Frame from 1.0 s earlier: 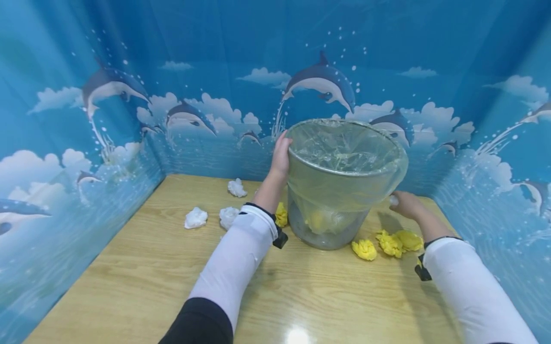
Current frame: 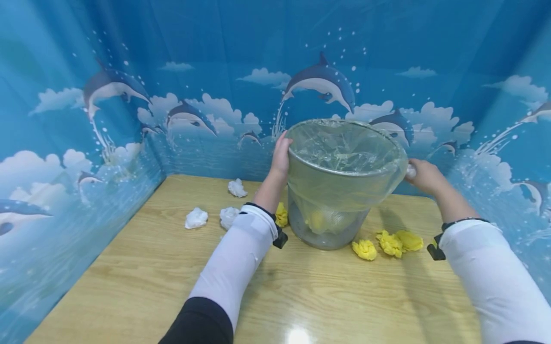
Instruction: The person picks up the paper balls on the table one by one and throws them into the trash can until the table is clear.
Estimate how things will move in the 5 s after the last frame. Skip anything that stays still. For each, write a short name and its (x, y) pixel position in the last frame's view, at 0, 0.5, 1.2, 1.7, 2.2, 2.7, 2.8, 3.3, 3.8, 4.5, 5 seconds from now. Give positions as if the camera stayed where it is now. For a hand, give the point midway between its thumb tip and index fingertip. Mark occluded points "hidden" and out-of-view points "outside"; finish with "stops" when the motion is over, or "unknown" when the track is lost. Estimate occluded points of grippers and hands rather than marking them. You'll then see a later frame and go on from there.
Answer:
white crumpled paper ball: (410, 171) (417, 151) (410, 119) (390, 119) (374, 126) (364, 132) (362, 134) hidden hidden hidden hidden
right hand: (403, 165) (409, 148) (401, 113) (378, 113) (360, 123) (351, 131) (350, 131) (353, 128) (369, 122) (407, 124) (418, 141)

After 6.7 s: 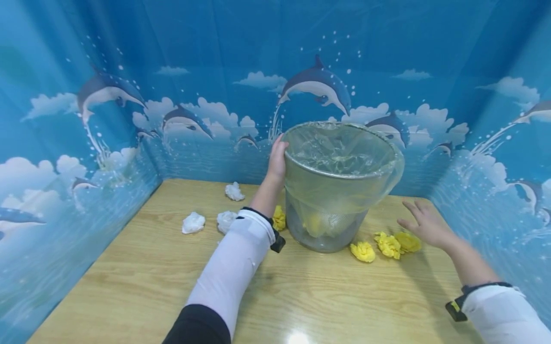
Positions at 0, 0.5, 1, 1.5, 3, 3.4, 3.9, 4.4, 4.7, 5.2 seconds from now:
yellow crumpled paper ball: (409, 242) (409, 242) (409, 242) (409, 242) (401, 245) (402, 245) (402, 244) (406, 237) (408, 227) (416, 201)
right hand: (400, 210) (395, 223) (392, 234) (391, 238) (398, 244) (399, 246) (400, 246) (408, 239) (410, 228) (415, 200)

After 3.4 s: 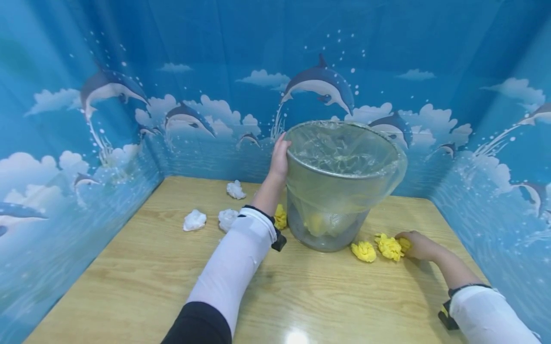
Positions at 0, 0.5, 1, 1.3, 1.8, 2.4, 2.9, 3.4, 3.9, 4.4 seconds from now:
yellow crumpled paper ball: (405, 245) (405, 244) (409, 237) (411, 226) (420, 201) (428, 157) (409, 129) (378, 126) (360, 129) hidden
right hand: (400, 246) (401, 246) (409, 239) (411, 228) (417, 201) (425, 157) (404, 127) (374, 125) (356, 129) (348, 127)

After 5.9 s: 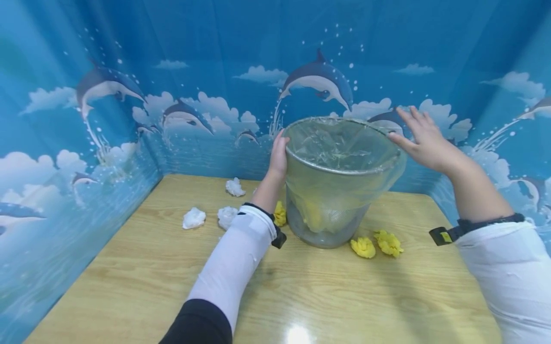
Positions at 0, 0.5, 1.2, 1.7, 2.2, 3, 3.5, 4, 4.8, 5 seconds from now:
right hand: (393, 119) (411, 130) (415, 169) (402, 191) (388, 208) (378, 236) (374, 240) (373, 244) stops

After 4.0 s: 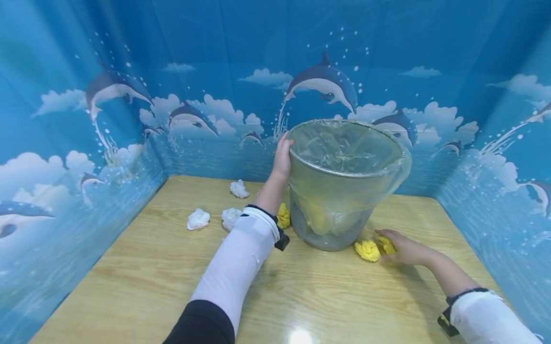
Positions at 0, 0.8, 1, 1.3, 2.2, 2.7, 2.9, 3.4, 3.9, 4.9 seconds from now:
yellow crumpled paper ball: (387, 246) (388, 246) (388, 246) (388, 246) (388, 243) (389, 240) (390, 238) (401, 223) (411, 206) (429, 148)
right hand: (377, 246) (382, 249) (380, 248) (380, 249) (383, 249) (386, 245) (389, 242) (396, 229) (405, 210) (422, 148)

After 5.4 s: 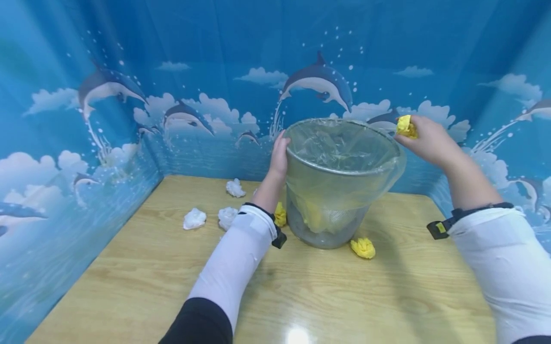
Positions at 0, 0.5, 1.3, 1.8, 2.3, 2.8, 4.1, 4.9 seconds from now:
yellow crumpled paper ball: (407, 127) (379, 125) (353, 129) (346, 153) hidden hidden hidden hidden
right hand: (398, 129) (370, 130) (346, 134) (340, 133) (341, 132) (353, 130) (403, 168) (369, 210)

